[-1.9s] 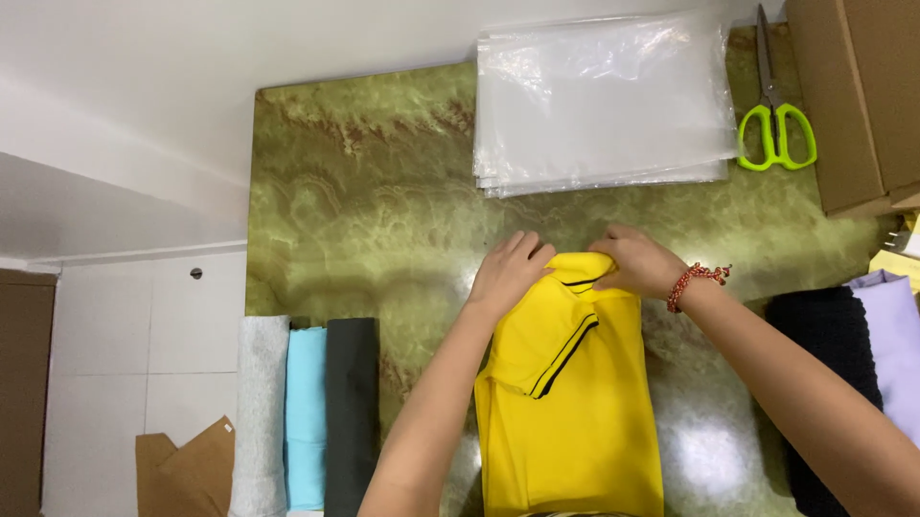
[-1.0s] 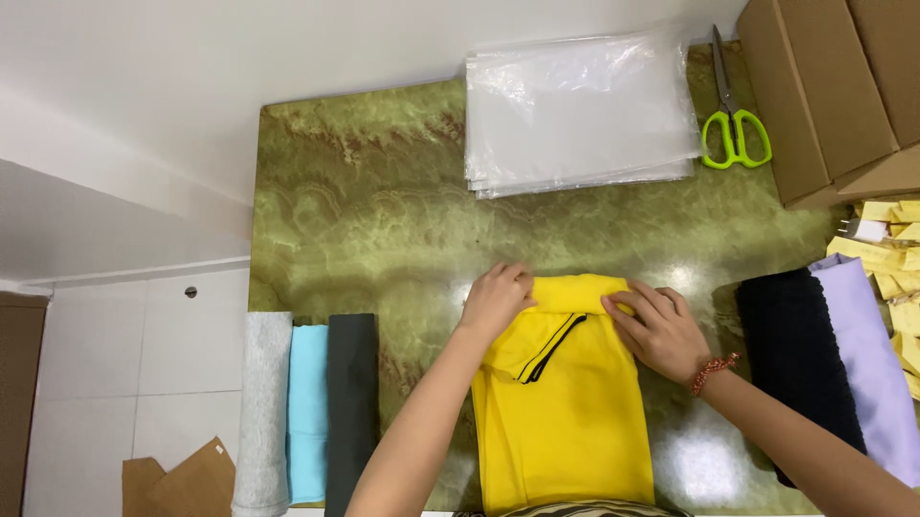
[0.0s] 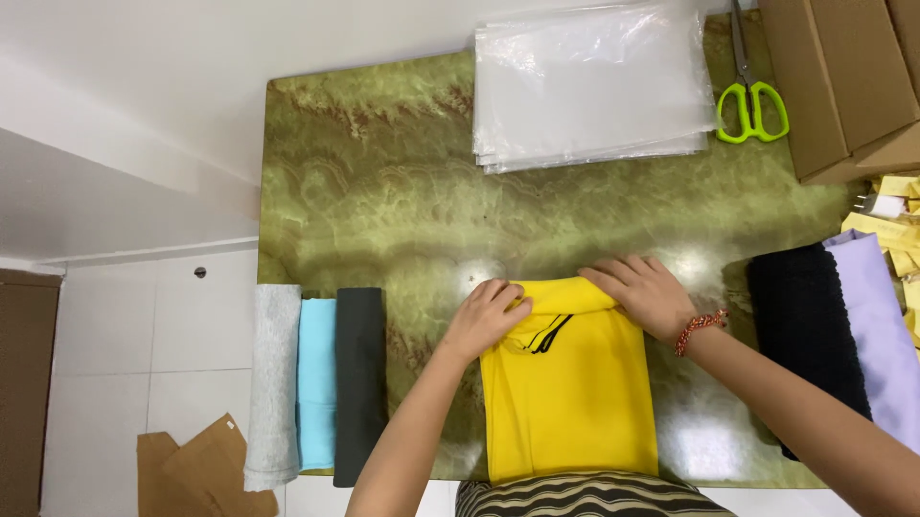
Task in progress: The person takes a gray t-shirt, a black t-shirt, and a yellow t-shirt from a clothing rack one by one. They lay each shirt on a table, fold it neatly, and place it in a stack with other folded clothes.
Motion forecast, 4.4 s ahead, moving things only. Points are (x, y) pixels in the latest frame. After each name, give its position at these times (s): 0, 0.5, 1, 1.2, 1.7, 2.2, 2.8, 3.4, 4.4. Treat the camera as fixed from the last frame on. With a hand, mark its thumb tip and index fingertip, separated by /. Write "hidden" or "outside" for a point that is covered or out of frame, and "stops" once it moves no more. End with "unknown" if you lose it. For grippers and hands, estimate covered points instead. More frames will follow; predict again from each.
yellow t-shirt: (568, 379) (572, 392) (568, 392) (570, 392) (573, 413) (573, 417) (572, 380) (564, 386) (567, 421)
left hand: (521, 304)/(524, 304) (510, 342)/(523, 335) (517, 319)/(515, 279) (518, 323)/(521, 292) (516, 362)/(537, 343) (522, 381)/(526, 360) (516, 312)/(514, 275) (505, 308)/(524, 288) (520, 368)/(526, 338)
right hand: (612, 301)/(584, 272) (616, 331)/(592, 301) (614, 327)/(615, 292) (605, 344)/(605, 300) (614, 364)/(599, 329) (604, 370)/(611, 340) (602, 305)/(599, 269) (593, 306)/(602, 270) (593, 378)/(577, 347)

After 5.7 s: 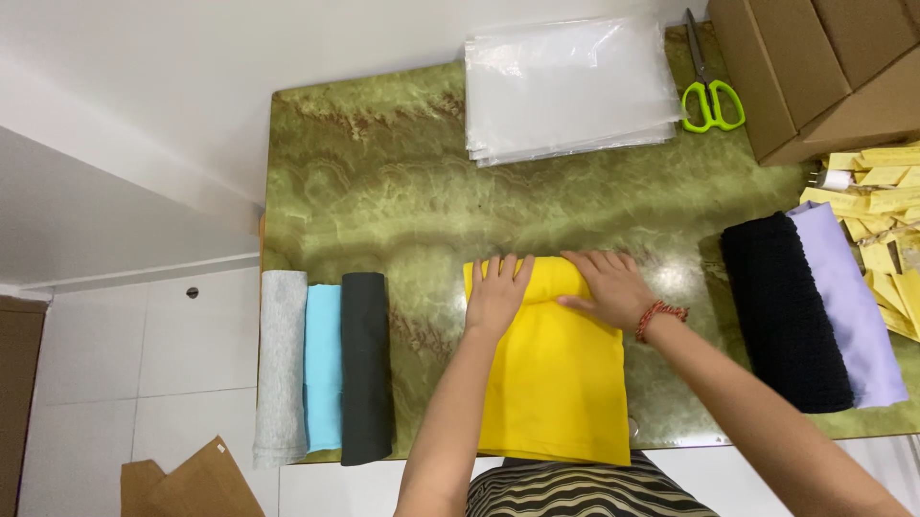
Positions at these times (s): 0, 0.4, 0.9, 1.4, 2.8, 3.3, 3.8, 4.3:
yellow t-shirt: (549, 359) (578, 353) (591, 352) (576, 378) (542, 355) (476, 371) (437, 351) (393, 361)
left hand: (513, 286)/(527, 261) (534, 315)/(518, 269) (533, 329)/(534, 284) (546, 367)/(550, 328) (514, 381)/(501, 323) (477, 405)/(441, 366) (445, 417)/(400, 381) (422, 403)/(378, 365)
right hand: (558, 297)/(566, 254) (588, 287)/(578, 251) (607, 312)/(588, 271) (602, 357)/(583, 301) (564, 371)/(558, 333) (497, 364)/(491, 316) (449, 335)/(452, 287) (423, 335)/(425, 294)

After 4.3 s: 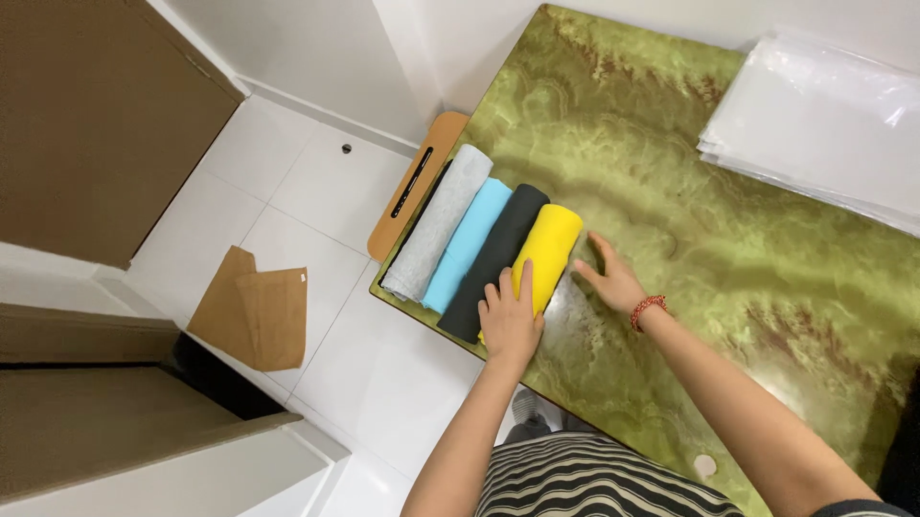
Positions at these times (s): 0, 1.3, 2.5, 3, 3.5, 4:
yellow t-shirt: (536, 267) (539, 276) (538, 291) (531, 271) (533, 273) (539, 276)
left hand: (536, 316)/(525, 261) (543, 328)/(548, 280) (537, 332)/(509, 280) (522, 327)/(522, 286) (536, 329)/(539, 286) (535, 318)/(534, 274)
right hand: (572, 262)/(588, 233) (630, 417)/(645, 377) (538, 235)/(547, 244) (534, 241)/(580, 240) (547, 263)/(573, 251) (555, 281)/(573, 260)

